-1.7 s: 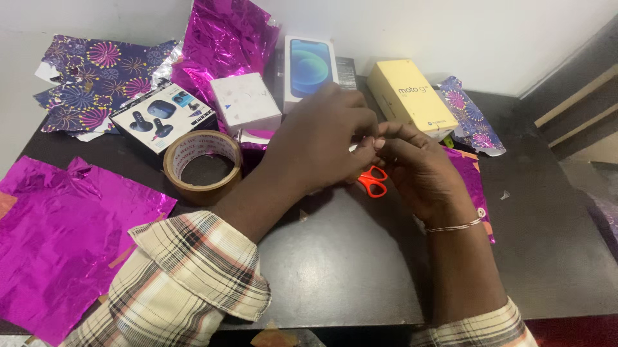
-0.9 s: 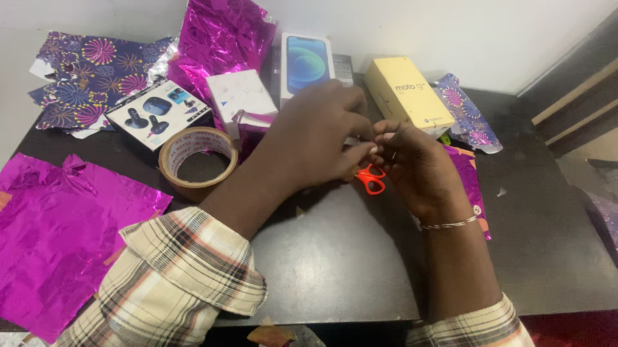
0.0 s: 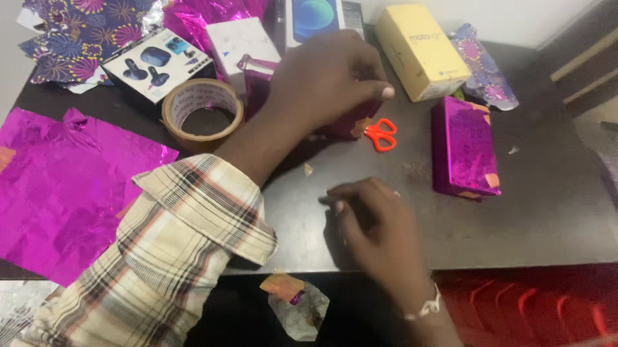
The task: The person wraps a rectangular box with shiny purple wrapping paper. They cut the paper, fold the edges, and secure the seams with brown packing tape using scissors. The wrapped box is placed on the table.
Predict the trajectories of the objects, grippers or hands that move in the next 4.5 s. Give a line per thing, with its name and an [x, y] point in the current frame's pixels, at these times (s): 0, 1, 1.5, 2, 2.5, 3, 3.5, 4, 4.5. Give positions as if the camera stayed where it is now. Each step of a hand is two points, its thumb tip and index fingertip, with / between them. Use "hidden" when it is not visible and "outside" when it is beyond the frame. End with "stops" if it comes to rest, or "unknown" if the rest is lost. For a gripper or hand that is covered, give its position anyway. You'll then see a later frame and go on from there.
purple foil-wrapped box: [299, 99] [307, 103] [307, 102] [307, 100] [307, 104] stops
small brown tape piece: [308, 170] [308, 167] [313, 164] [318, 160] [323, 157] [395, 83] [383, 96] hidden hidden
left hand: [386, 95]/[367, 80] [384, 95]/[368, 82] [382, 95]/[365, 82] [384, 95]/[366, 82] [383, 97]/[365, 84] [370, 94]/[371, 90] [366, 85]/[368, 86] stops
right hand: [337, 207]/[333, 198] [309, 168]/[313, 165] [307, 171]/[308, 161] [309, 177]/[315, 166] [332, 160]/[330, 155] [400, 83]/[408, 84] [388, 96]/[395, 92] [384, 98]/[389, 93] [391, 109]/[387, 96]

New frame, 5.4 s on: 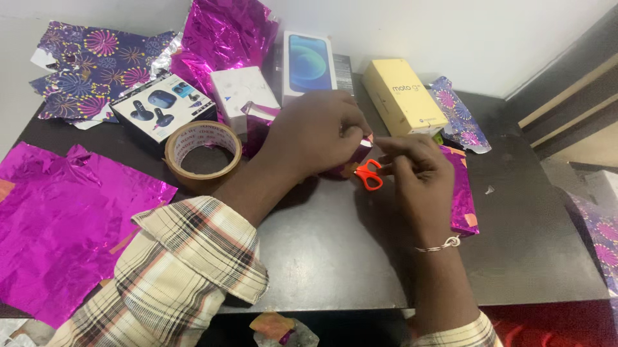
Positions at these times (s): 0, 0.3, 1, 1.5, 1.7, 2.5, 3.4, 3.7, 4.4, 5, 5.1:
purple foil-wrapped box: [304, 143] [307, 144] [308, 145] [317, 145] [383, 173] [492, 198] [473, 195] [472, 195] [486, 201] stops
taped purple foil scrap: [273, 327] [273, 327] [273, 327] [273, 327] [273, 327] [273, 327] [273, 327] [273, 327] [273, 327] outside outside
left hand: [357, 130]/[362, 132] [358, 129]/[361, 131] [359, 132]/[363, 135] [367, 137]/[373, 141] [371, 142]/[392, 138] [359, 153]/[371, 155] [360, 161]/[372, 165] [364, 171]/[376, 175] [308, 112]/[339, 120] [80, 328]/[108, 333] outside
right hand: [396, 154]/[381, 143] [389, 164]/[379, 142] [366, 175]/[400, 112] [363, 166]/[373, 139] [402, 193]/[416, 164] [491, 257]/[494, 231] [496, 217]/[515, 209] [510, 218]/[526, 208] [353, 289]/[384, 267] [276, 304]/[277, 296] [274, 307]/[278, 301]

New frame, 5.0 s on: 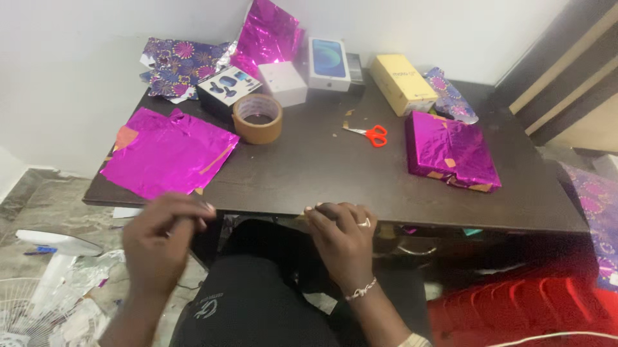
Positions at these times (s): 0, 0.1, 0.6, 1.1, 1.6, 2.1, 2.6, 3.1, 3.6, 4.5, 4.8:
purple foil sheet with tape patches: [169, 152] [169, 152] [169, 152] [169, 152] [169, 152] [169, 152] [169, 152] [169, 152] [182, 159] [154, 171] [160, 172]
taped purple foil scrap: [299, 295] [296, 308] outside outside [303, 305] [256, 225] [104, 196] [146, 157] [136, 156] [115, 154] hidden
left hand: [189, 213]/[206, 214] [209, 243]/[225, 244] outside outside/[298, 339] [296, 309]/[297, 303] [255, 235]/[263, 233] [97, 203]/[100, 219] [58, 185]/[48, 204] [183, 155]/[178, 142] [105, 152]/[99, 149] [60, 146]/[50, 125]
right hand: [308, 222]/[309, 212] [306, 220]/[309, 212] [338, 205]/[339, 207] [341, 196]/[349, 199] [343, 196]/[349, 196] [266, 221]/[276, 199] [279, 172]/[279, 165] [307, 151]/[307, 151] [308, 153]/[309, 151] [211, 205]/[207, 164] [218, 190]/[218, 157]

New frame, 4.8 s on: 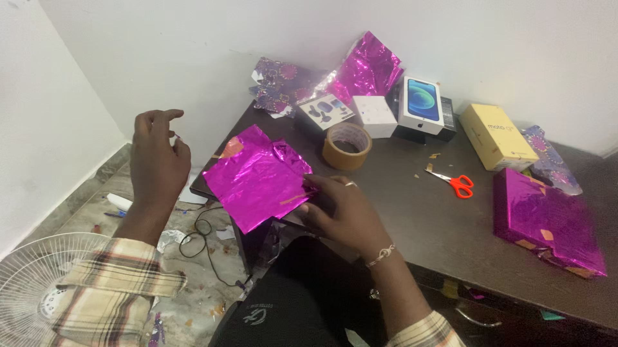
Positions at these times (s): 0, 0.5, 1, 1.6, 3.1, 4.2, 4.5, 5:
purple foil sheet with tape patches: [257, 178] [262, 180] [273, 182] [275, 193] [304, 186] [297, 186] [303, 198] [303, 198]
brown packing tape roll: [347, 146] [347, 146] [347, 146] [347, 146] [347, 146] [320, 144] [302, 163] [306, 176]
left hand: [184, 138]/[182, 119] [198, 154]/[191, 141] [269, 240]/[275, 191] [245, 206]/[243, 190] [265, 166]/[260, 156] [261, 164]/[257, 164] [259, 160]/[255, 161] [261, 136]/[262, 140]
right hand: [302, 207]/[307, 176] [312, 196]/[315, 172] [326, 187]/[328, 167] [331, 189]/[329, 161] [360, 175]/[350, 161] [329, 172]/[329, 162] [319, 184]/[314, 165] [372, 138]/[379, 118]

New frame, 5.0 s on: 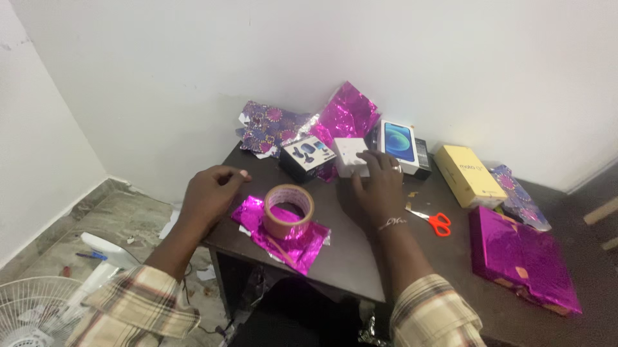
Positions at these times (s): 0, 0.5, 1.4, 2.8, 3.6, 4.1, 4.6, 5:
crinkled purple foil sheet: [344, 116] [344, 116] [360, 86] [332, 133] [279, 115] [250, 107] [269, 110] [270, 113]
small white box: [351, 157] [355, 160] [357, 174] [349, 147] stops
left hand: [244, 174]/[245, 177] [303, 118]/[294, 117] [335, 84]/[329, 87] [311, 116]/[309, 124] [249, 111]/[254, 112] [229, 112]/[236, 110] [243, 110]/[252, 111] [242, 109]/[253, 106]
right hand: [352, 174]/[358, 155] [349, 177]/[358, 166] [361, 169]/[364, 170] [389, 155]/[379, 163] [360, 168]/[357, 176] [315, 199]/[315, 175] [386, 166]/[392, 160] [468, 192]/[497, 179]

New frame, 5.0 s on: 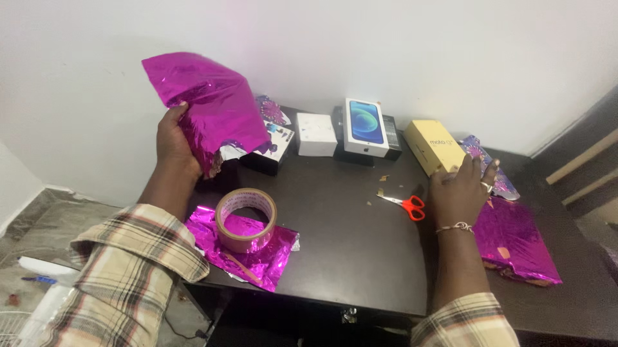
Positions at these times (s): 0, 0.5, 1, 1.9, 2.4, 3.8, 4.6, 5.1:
crinkled purple foil sheet: [210, 106] [181, 104] [223, 109] [318, 225] [338, 219] [326, 236] [291, 252] [294, 249]
yellow moto phone box: [436, 147] [431, 148] [436, 140] [444, 178] [450, 177] [386, 227] [357, 226] [369, 228]
left hand: [182, 102]/[196, 96] [158, 104]/[172, 96] [182, 85]/[197, 83] [343, 179]/[329, 172] [376, 178]/[344, 185] [328, 181]/[297, 185] [289, 194]/[255, 209] [293, 199]/[260, 214]
right hand: [443, 169]/[470, 152] [421, 170]/[451, 152] [424, 160]/[455, 143] [430, 207]/[459, 202] [437, 207]/[465, 205] [358, 262]/[391, 257] [329, 275]/[364, 259] [343, 270]/[380, 255]

